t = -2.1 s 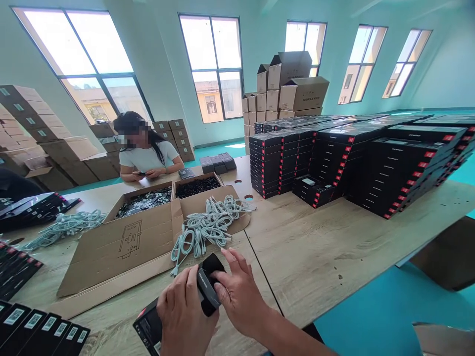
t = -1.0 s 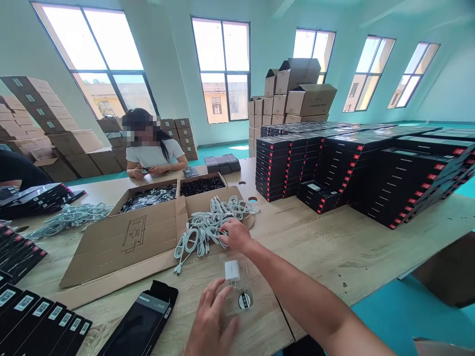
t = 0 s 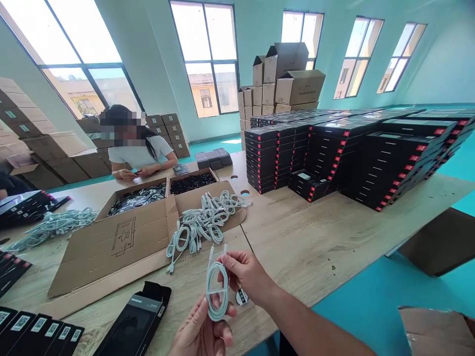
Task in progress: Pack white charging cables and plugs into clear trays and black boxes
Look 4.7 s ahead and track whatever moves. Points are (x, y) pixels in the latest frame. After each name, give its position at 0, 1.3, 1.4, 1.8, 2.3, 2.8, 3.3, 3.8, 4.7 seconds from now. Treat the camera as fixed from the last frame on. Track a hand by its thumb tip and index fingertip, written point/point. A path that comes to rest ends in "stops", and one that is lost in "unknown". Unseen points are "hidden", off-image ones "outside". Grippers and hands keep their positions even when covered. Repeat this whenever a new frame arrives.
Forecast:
coiled white charging cable: (217, 290) (209, 284) (209, 285) (215, 312) (213, 297) (218, 295) (215, 286) (210, 301) (217, 295)
left hand: (211, 295)/(218, 300) (201, 292)/(209, 309) (203, 293)/(211, 312) unknown
right hand: (220, 255)/(220, 272) (231, 257)/(226, 262) (231, 255)/(226, 257) (228, 307)/(228, 304) (228, 274)/(224, 270) (231, 262)/(230, 274) (215, 253)/(224, 265) (226, 289)/(226, 289) (215, 287)/(220, 287)

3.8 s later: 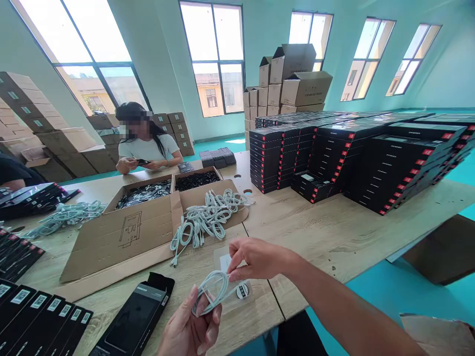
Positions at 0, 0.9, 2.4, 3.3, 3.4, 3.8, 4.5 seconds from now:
coiled white charging cable: (212, 292) (219, 286) (210, 284) (203, 275) (204, 275) (203, 273) (203, 277)
left hand: (203, 286)/(201, 313) (211, 287)/(224, 299) (221, 283)/(218, 289) (209, 266)/(212, 281) (209, 266)/(211, 278) (210, 269)/(209, 269) (212, 276)/(211, 274)
right hand: (227, 281)/(227, 281) (217, 278)/(222, 279) (210, 279)/(214, 287) (220, 249)/(215, 257) (221, 247)/(216, 258) (204, 277)/(211, 294) (200, 263)/(205, 273)

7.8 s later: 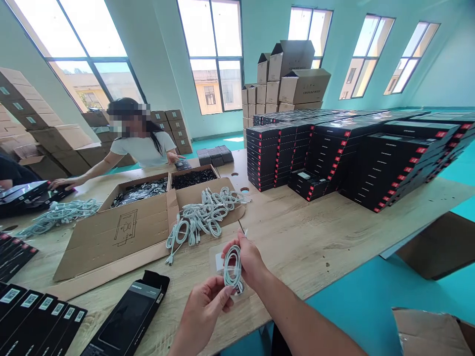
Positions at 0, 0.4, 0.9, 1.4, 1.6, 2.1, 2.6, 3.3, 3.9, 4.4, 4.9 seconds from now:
clear tray with white plug: (229, 276) (229, 276) (229, 276) (229, 276) (229, 276) (220, 260) (203, 265) (194, 269) (199, 269) (196, 272) (195, 277)
coiled white charging cable: (232, 268) (223, 263) (220, 276) (230, 268) (242, 261) (237, 257) (214, 273) (211, 281) (213, 282) (213, 280) (212, 287)
left hand: (237, 282)/(235, 293) (226, 274)/(219, 290) (223, 277)/(217, 291) (231, 282)/(228, 297) (217, 276)/(203, 296) (219, 270)/(209, 268) (204, 274)/(205, 262) (203, 278)/(202, 268) (205, 276)/(203, 262) (201, 274)/(199, 255) (204, 280)/(201, 260)
right hand: (239, 224)/(224, 250) (225, 239)/(217, 251) (218, 255)/(213, 267) (235, 230)/(225, 254) (247, 223)/(240, 246) (249, 229)/(237, 240) (226, 255)/(217, 244) (214, 272)/(212, 248) (216, 271)/(212, 250) (223, 256)/(226, 259) (221, 254)/(224, 254)

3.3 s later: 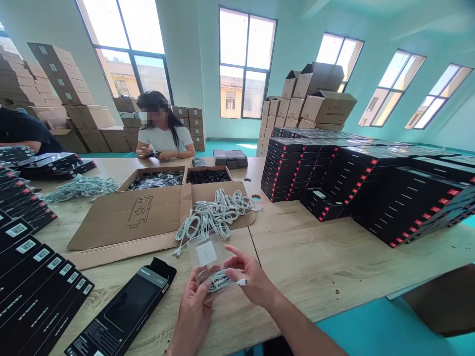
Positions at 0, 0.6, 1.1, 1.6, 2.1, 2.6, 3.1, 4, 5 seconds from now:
clear tray with white plug: (211, 265) (215, 266) (214, 268) (214, 273) (215, 276) (212, 282) (209, 285) (210, 287) (206, 282)
coiled white charging cable: (220, 281) (222, 282) (223, 280) (222, 287) (222, 293) (219, 302) (219, 303) (219, 305) (215, 301)
left hand: (215, 276)/(212, 266) (217, 274)/(213, 259) (213, 271)/(211, 252) (216, 278)/(212, 257) (223, 279)/(214, 258) (218, 288)/(211, 263) (213, 295)/(210, 265) (213, 296)/(209, 262) (209, 292)/(210, 261)
right hand: (224, 272)/(223, 248) (227, 271)/(223, 250) (236, 258)/(236, 262) (234, 256)/(235, 256) (222, 254)/(219, 256) (223, 274)/(218, 270) (231, 297)/(215, 265) (229, 280)/(214, 266) (224, 277)/(211, 263)

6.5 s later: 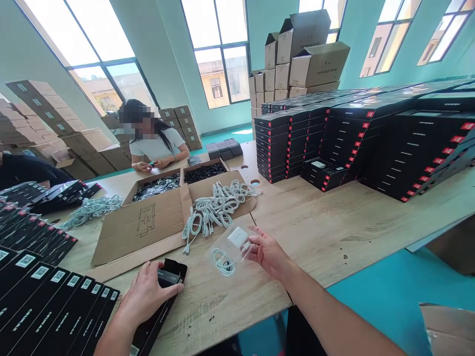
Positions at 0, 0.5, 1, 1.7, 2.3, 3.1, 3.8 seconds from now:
black retail box: (157, 305) (180, 279) (202, 274) (198, 283) (194, 276) (196, 280) (197, 280)
clear tray with white plug: (232, 247) (212, 238) (187, 250) (181, 259) (195, 281) stops
coiled white charging cable: (223, 261) (201, 250) (191, 271) hidden hidden hidden hidden
left hand: (178, 281)/(165, 267) (196, 275)/(182, 242) (220, 288)/(184, 250) (196, 286)/(154, 268) (184, 281)/(186, 266) (174, 281)/(182, 277) (172, 282)/(181, 282)
right hand: (249, 238)/(249, 226) (226, 234)/(226, 214) (213, 224)/(201, 223) (191, 244)/(175, 250) (202, 234)/(203, 236) (201, 266)/(193, 266) (205, 270)/(195, 272)

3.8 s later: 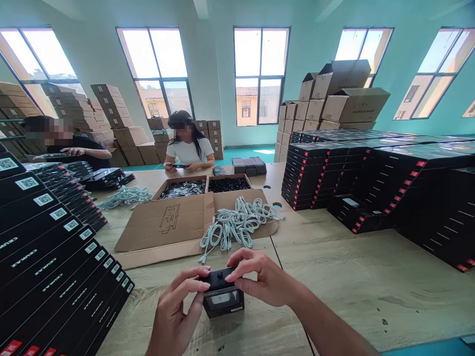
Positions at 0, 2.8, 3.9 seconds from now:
black retail box: (223, 294) (288, 238) (222, 307)
clear tray with white plug: (223, 298) (287, 228) hidden
left hand: (199, 288)/(208, 290) (232, 256)/(233, 250) (231, 318)/(250, 276)
right hand: (235, 285)/(225, 284) (299, 262)/(294, 243) (252, 316)/(239, 285)

